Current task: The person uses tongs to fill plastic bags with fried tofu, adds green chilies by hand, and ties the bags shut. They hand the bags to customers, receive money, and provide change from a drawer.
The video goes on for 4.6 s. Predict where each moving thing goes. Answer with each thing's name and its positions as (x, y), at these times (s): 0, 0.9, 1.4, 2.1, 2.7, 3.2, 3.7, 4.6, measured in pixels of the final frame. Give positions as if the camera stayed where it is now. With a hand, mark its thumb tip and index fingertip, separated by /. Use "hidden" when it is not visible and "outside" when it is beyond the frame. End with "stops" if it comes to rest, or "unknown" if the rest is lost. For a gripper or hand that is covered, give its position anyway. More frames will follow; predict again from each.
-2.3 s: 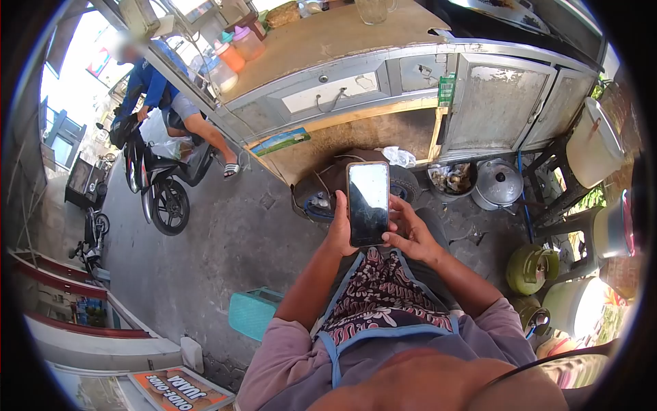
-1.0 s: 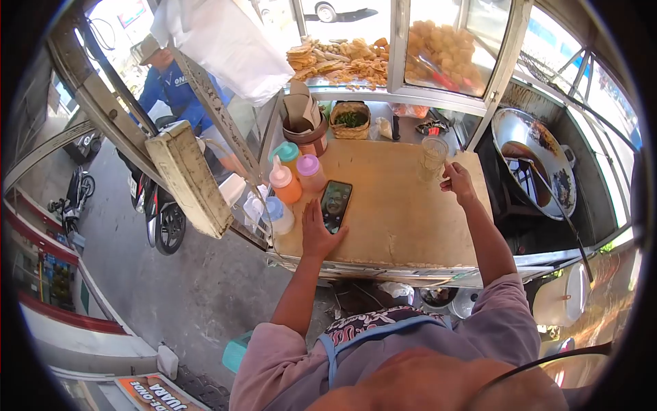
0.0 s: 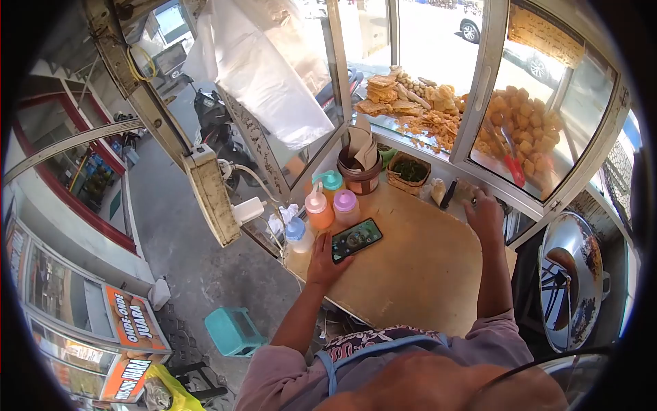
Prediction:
metal-framed glass display door: (536, 105) (573, 210) (602, 227) (614, 197) stops
clear plastic bag: hidden hidden (283, 84) (303, 147) (308, 142) (332, 163) (418, 306) (431, 278)
left hand: (351, 259)/(329, 232) (317, 152)/(341, 110) (290, 139)/(293, 127) (291, 125)/(273, 109) (278, 149)/(277, 128) (327, 186)/(336, 132) (378, 312)/(389, 308) (404, 291)/(411, 286)
right hand: (466, 204)/(473, 196) (494, 279)/(499, 277) (579, 333)/(592, 338) (344, 149)/(347, 111) (356, 127)/(359, 129) (370, 146)/(369, 146) (450, 291)/(448, 294) (468, 240)/(468, 239)

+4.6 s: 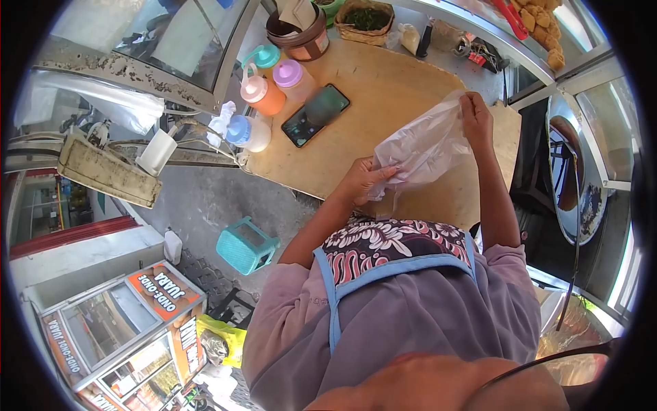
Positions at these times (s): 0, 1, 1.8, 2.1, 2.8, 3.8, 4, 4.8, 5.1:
clear plastic bag: (423, 149) (413, 165) (435, 133) (437, 120) (439, 72) (439, 68) (445, 68) (450, 72) (458, 77)
red-handled metal tongs: (509, 15) (509, 15) (509, 15) outside outside outside outside (508, 65) outside
fried tofu cube: hidden hidden hidden hidden hidden (434, 75) (439, 78) (443, 80) (448, 83)
left hand: (392, 170)/(399, 162) (367, 161)/(369, 150) (393, 130)/(395, 109) (392, 103)/(405, 90) (416, 67)/(406, 35) (420, 73)/(404, 33) (428, 75)/(413, 34) (435, 71)/(422, 32) (441, 80)/(430, 37)
right hand: (462, 97)/(462, 96) (447, 157)/(450, 161) (510, 22)/(514, 9) (509, 11)/(516, 7) outside outside outside (548, 99)/(545, 76) (561, 14)/(567, 15)

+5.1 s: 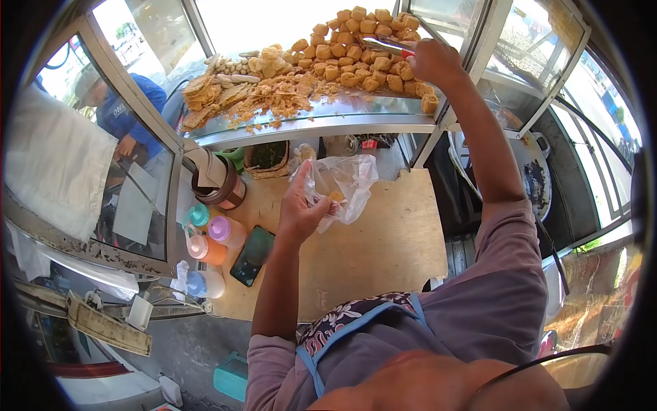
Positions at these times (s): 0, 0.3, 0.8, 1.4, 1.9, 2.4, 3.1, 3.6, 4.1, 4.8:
clear plastic bag: (342, 187) (337, 188) (333, 184) (334, 189) (338, 199) (332, 211) (338, 209) (333, 207) (333, 208) (331, 220)
red-handled metal tongs: (390, 46) (377, 50) (367, 130) (392, 62) (363, 160) (362, 55) (368, 173) (375, 30) (372, 161) (407, 74)
fried tofu cube: hidden hidden (323, 148) (329, 200) (329, 200) (327, 204) (330, 202) (327, 203) (328, 204) (323, 210)
fried tofu cube: hidden hidden hidden hidden hidden hidden hidden hidden (321, 181) (333, 233)
left hand: (328, 198)/(310, 163) (321, 199)/(301, 164) (315, 189)/(297, 159) (316, 203)/(298, 166) (319, 215)/(300, 176) (322, 242)/(294, 199) (328, 241)/(298, 195) (328, 241)/(294, 198) (321, 233)/(293, 191) (331, 261)/(301, 216)
right hand: (411, 61)/(418, 55) (397, 53)/(397, 49) (412, 136)/(399, 122) (417, 70)/(418, 64) (409, 159)/(397, 140) (382, 64)/(381, 57) (410, 169)/(396, 157) (392, 42)/(395, 38) (424, 161)/(402, 141) (417, 77)/(415, 66)

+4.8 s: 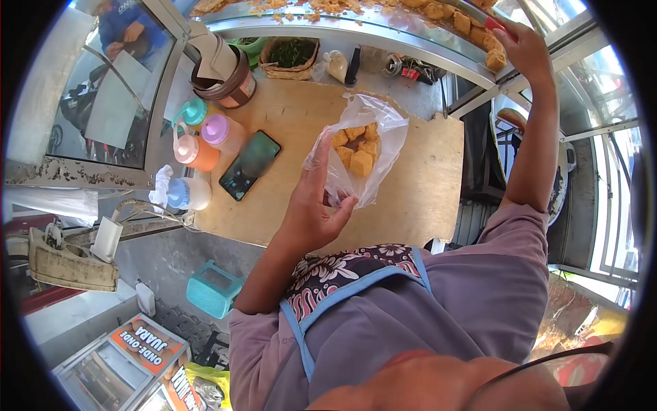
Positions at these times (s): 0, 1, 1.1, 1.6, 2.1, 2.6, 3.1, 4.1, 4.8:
clear plastic bag: (361, 147) (359, 150) (360, 147) (358, 134) (363, 133) (357, 126) (356, 126) (346, 126) (341, 128)
red-handled metal tongs: (487, 21) (418, 141) (412, 140) outside outside (401, 70) outside outside outside
left hand: (348, 196)/(326, 133) (342, 194)/(316, 132) (343, 189)/(316, 126) (349, 178)/(318, 113) (349, 174)/(319, 111) (332, 154)/(300, 96) (341, 164)/(307, 103) (345, 171)/(310, 108) (332, 167)/(299, 108)
right hand: (498, 29)/(498, 18) (475, 156)/(459, 129) (469, 153)/(453, 128) outside outside (474, 84)/(454, 57) outside outside outside

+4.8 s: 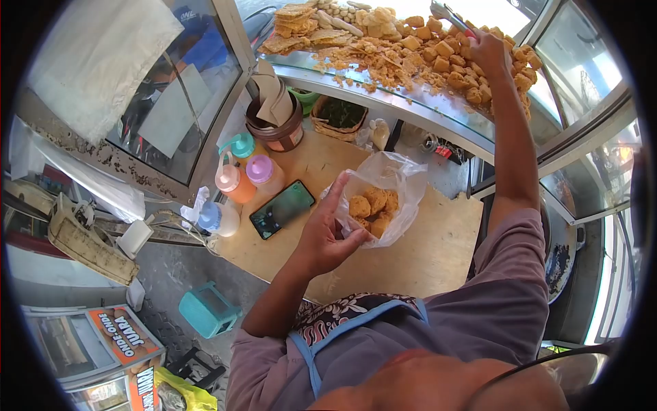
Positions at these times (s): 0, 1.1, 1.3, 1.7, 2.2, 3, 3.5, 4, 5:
clear plastic bag: (380, 201) (336, 257) (335, 260) (331, 258) (332, 253) (317, 257) stops
red-handled metal tongs: (455, 21) (474, 91) stops
fried tofu cube: (359, 207) (319, 251) (320, 253) (320, 250) (318, 248) hidden hidden hidden hidden
handful of green chilies: hidden hidden hidden hidden (337, 110) (335, 136) (332, 165) (305, 233) hidden
left hand: (366, 234)/(347, 176) (302, 276)/(300, 236) (303, 282)/(301, 242) (297, 279)/(292, 238) (305, 270)/(300, 228) (301, 262)/(290, 219) (296, 253)/(282, 209) (294, 257)/(276, 212) (276, 235)/(295, 204)
right hand: (472, 35)/(472, 31) (451, 106)/(449, 95) (360, 145)/(351, 140) (345, 120)/(343, 112) (344, 117)/(343, 106) (352, 94)/(353, 79) (339, 157)/(327, 148) (313, 232)/(299, 231) (366, 228)/(360, 228)

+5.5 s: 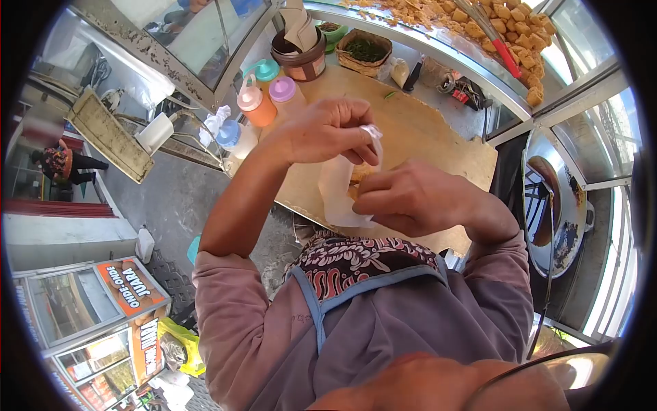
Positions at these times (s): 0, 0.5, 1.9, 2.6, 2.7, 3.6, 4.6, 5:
clear plastic bag: (349, 185) (374, 188) (297, 234) (175, 154) (175, 135) (205, 73) (215, 8) (215, 8)
green banknote: hidden hidden hidden hidden hidden (127, 26) (140, 43) (127, 80)
left hand: (373, 134)/(374, 141) (367, 151)/(367, 148) (242, 246)/(249, 235) (132, 178)/(143, 160) (131, 159)/(142, 141) (163, 83)/(173, 69) (173, 130)/(183, 133) (206, 165)/(217, 173)
right hand: (382, 218)/(372, 213) (366, 144)/(357, 143) (274, 240)/(268, 236) (104, 158)/(102, 154) (107, 134)/(107, 130) (152, 39)/(154, 44) (153, 45)/(156, 44) (135, 98)/(136, 92)

